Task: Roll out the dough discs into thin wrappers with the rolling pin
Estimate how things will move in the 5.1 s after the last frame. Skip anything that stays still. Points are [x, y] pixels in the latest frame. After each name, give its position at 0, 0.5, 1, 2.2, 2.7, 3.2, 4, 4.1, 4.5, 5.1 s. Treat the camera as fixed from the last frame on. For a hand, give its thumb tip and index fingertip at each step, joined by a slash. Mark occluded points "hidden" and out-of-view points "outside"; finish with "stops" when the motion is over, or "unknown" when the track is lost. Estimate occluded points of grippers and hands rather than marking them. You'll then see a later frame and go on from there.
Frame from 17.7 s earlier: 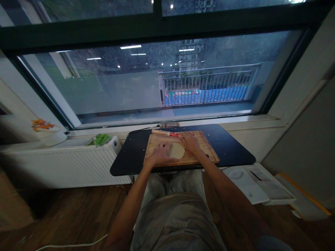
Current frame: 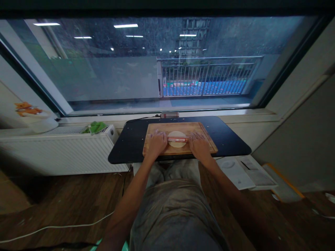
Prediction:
wooden rolling pin with red and white label: [177, 139] [178, 142] [178, 143] [180, 124] [181, 124] [182, 124] [186, 121] [186, 122] [185, 123] [175, 133]
left hand: [165, 135]/[165, 138] [165, 138]/[166, 138] [165, 139]/[166, 137] [184, 146]/[174, 131] [181, 139]/[178, 132] [174, 134]/[171, 133] [173, 137]/[173, 135] [167, 132]/[167, 130] [171, 134]/[169, 133] [160, 126]/[161, 123]
right hand: [190, 138]/[189, 135] [192, 142]/[190, 136] [192, 141]/[190, 137] [191, 133]/[192, 134] [191, 133]/[192, 135] [191, 133]/[192, 134] [194, 132]/[194, 130] [194, 132]/[194, 131] [193, 132]/[194, 132] [185, 135]/[184, 133]

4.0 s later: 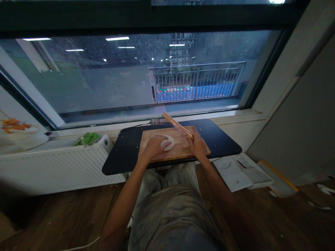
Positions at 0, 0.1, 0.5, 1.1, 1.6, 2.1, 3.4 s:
wooden rolling pin with red and white label: [179, 126] [179, 126] [179, 128] [170, 138] [170, 140] [170, 138] [172, 144]
left hand: [168, 142]/[168, 140] [162, 137]/[162, 135] [165, 139]/[164, 139] [154, 132]/[156, 129] [159, 138]/[159, 137] [160, 135]/[158, 134] [160, 143]/[160, 144]
right hand: [187, 136]/[187, 134] [187, 136]/[187, 134] [187, 136]/[187, 136] [180, 140]/[179, 137] [179, 134]/[178, 134] [178, 129]/[178, 129] [184, 141]/[184, 138]

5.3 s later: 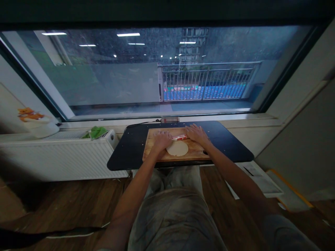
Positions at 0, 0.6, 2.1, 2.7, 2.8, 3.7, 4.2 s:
wooden rolling pin with red and white label: [178, 138] [179, 145] [183, 140] [177, 143] [177, 142] [179, 142] [177, 146]
left hand: [169, 136]/[168, 137] [170, 135]/[171, 133] [176, 128]/[176, 124] [168, 134]/[168, 135] [169, 133]/[170, 132] [170, 134]/[170, 135] [166, 142]/[165, 137]
right hand: [188, 131]/[186, 128] [189, 147]/[189, 142] [195, 138]/[194, 133] [186, 143]/[188, 144] [187, 141]/[189, 142] [189, 141]/[190, 139] [189, 144]/[189, 144]

